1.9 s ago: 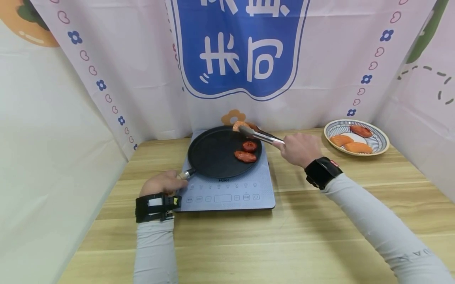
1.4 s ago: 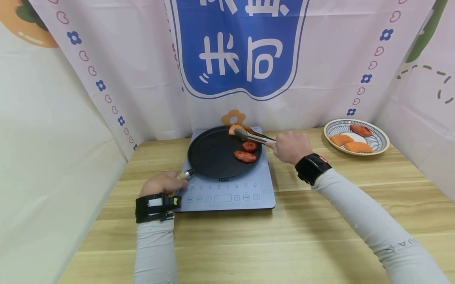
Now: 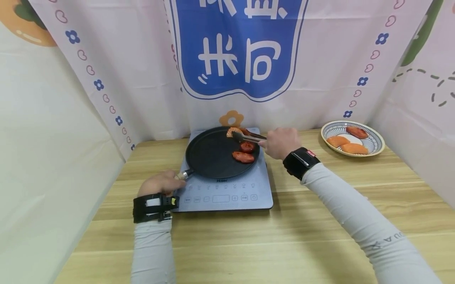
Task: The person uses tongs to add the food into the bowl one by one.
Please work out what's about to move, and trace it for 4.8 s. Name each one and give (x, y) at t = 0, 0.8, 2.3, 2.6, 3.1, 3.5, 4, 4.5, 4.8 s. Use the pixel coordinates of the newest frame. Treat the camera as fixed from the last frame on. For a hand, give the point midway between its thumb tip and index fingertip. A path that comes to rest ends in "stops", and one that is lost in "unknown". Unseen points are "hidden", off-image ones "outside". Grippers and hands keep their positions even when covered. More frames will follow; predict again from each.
metal tongs: (255, 138) (255, 138) (281, 135) (286, 138) (294, 139) (303, 142) (314, 146) (324, 146) (330, 143)
right hand: (262, 147) (263, 146) (289, 149) (294, 152) (301, 155) (309, 158) (319, 161) (328, 160) (335, 161)

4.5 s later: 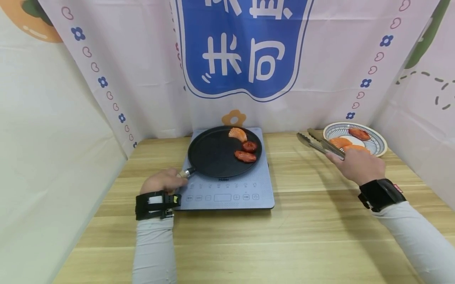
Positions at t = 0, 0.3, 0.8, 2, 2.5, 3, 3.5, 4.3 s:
metal tongs: (327, 147) (333, 144) (346, 143) (357, 146) (357, 147) (357, 147) (355, 144) (359, 147)
right hand: (330, 161) (338, 162) (349, 161) (361, 158) (362, 160) (360, 159) (357, 155) (366, 158)

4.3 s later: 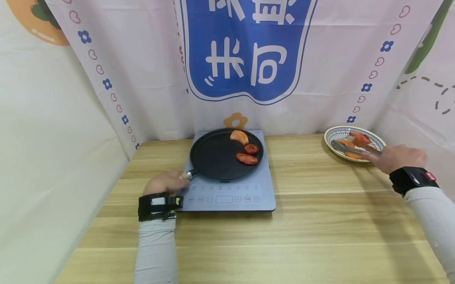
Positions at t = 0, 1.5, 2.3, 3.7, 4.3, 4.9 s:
metal tongs: (360, 150) (357, 146) (357, 146) (346, 144) (331, 143) (312, 143)
orange salmon slice: (345, 143) (344, 137) (344, 137) (327, 134) (310, 132) (290, 133)
right hand: (367, 161) (366, 162) (368, 161) (352, 160) (339, 160) (325, 161)

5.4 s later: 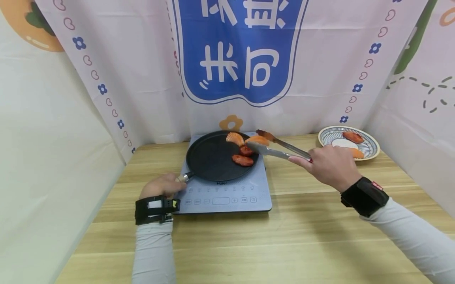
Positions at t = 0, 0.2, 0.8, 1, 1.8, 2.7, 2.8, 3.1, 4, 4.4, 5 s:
metal tongs: (284, 151) (277, 153) (265, 161) (262, 162) (252, 170) (251, 169) (251, 169) (251, 169) (251, 170) (256, 172) (266, 169)
orange salmon slice: (257, 140) (250, 143) (234, 152) (231, 154) (223, 163) (223, 165) stops
right hand: (299, 165) (292, 168) (279, 174) (275, 176) (266, 182) (262, 179) (262, 179) (261, 179) (263, 180) (269, 183) (278, 183)

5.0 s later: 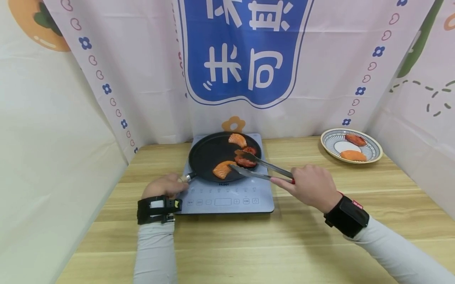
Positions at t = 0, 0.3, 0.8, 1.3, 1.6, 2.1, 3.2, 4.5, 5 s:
metal tongs: (269, 170) (274, 171) (285, 170) (296, 170) (305, 170) (318, 173) (349, 170) (378, 154) (376, 155)
right hand: (280, 185) (286, 186) (297, 186) (308, 187) (317, 188) (332, 191) (363, 188) (390, 167) unknown

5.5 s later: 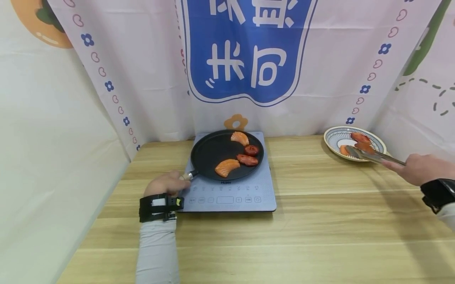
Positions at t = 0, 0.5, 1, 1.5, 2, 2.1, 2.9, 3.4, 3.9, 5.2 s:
metal tongs: (378, 156) (364, 155) (362, 156) (362, 155) (361, 154) (361, 153) (358, 152) (359, 150) (361, 144) (356, 145)
orange salmon slice: (350, 151) (345, 146) (344, 145) (343, 144) (342, 143) (342, 143) (339, 141) (341, 137) (343, 129) (339, 131)
right hand: (389, 171) (373, 166) (366, 164) unknown

